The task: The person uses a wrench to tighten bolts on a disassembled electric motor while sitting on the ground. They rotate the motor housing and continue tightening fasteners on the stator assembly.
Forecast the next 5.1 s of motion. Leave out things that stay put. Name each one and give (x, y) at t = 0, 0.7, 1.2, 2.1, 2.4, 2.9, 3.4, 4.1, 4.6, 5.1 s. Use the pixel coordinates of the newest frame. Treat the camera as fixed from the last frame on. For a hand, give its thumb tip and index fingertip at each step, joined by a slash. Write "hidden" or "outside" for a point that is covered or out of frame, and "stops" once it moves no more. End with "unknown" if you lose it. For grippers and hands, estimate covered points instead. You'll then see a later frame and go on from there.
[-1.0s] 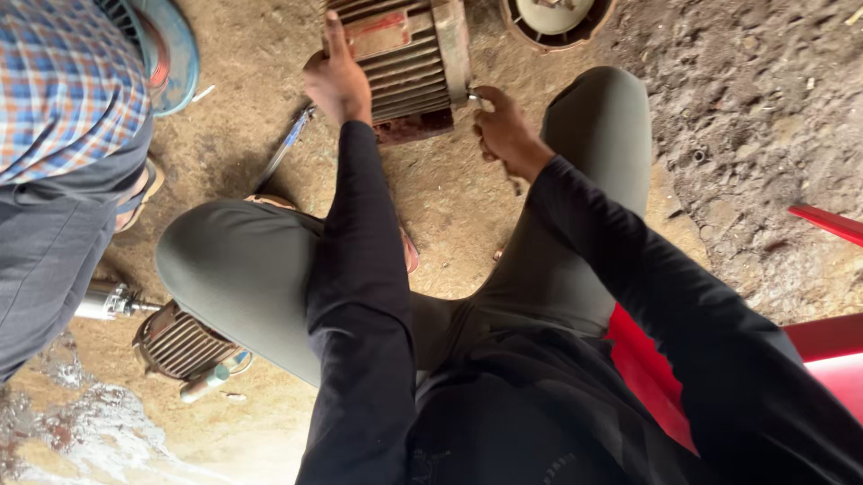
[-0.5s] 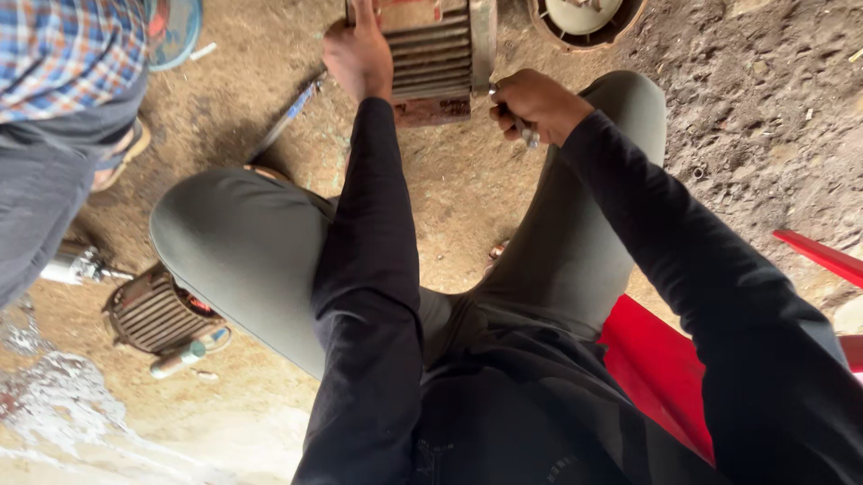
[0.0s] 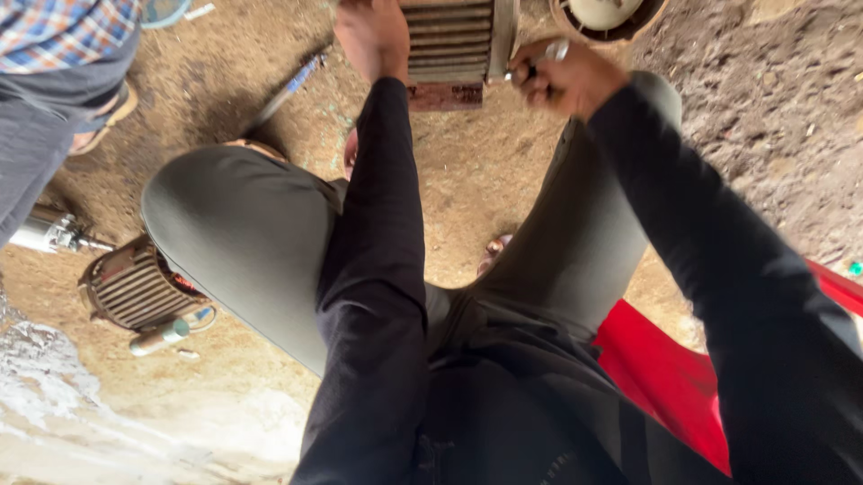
metal wrench: (538, 63) (452, 90) (488, 88) (487, 122) (506, 137) (477, 158) (484, 149) (536, 149) (534, 139) (543, 109)
finned electric motor with red nameplate: (445, 38) (405, 27) (423, 20) (424, 69) (462, 39) (450, 28) (452, 21) (458, 16) (468, 25) (468, 24)
left hand: outside/(388, 5) outside/(363, 5) outside/(363, 14) (360, 23)/(374, 57) outside/(427, 32) outside outside/(392, 17) outside/(391, 17) outside/(405, 7) outside/(403, 4)
right hand: (520, 54)/(523, 67) (477, 90)/(481, 84) (473, 100)/(469, 96) (485, 132)/(484, 131) (510, 153)/(506, 158) (506, 165)/(517, 163) (486, 107)/(499, 106) (519, 112)/(518, 101) (495, 128)/(522, 135) (511, 121)/(513, 121)

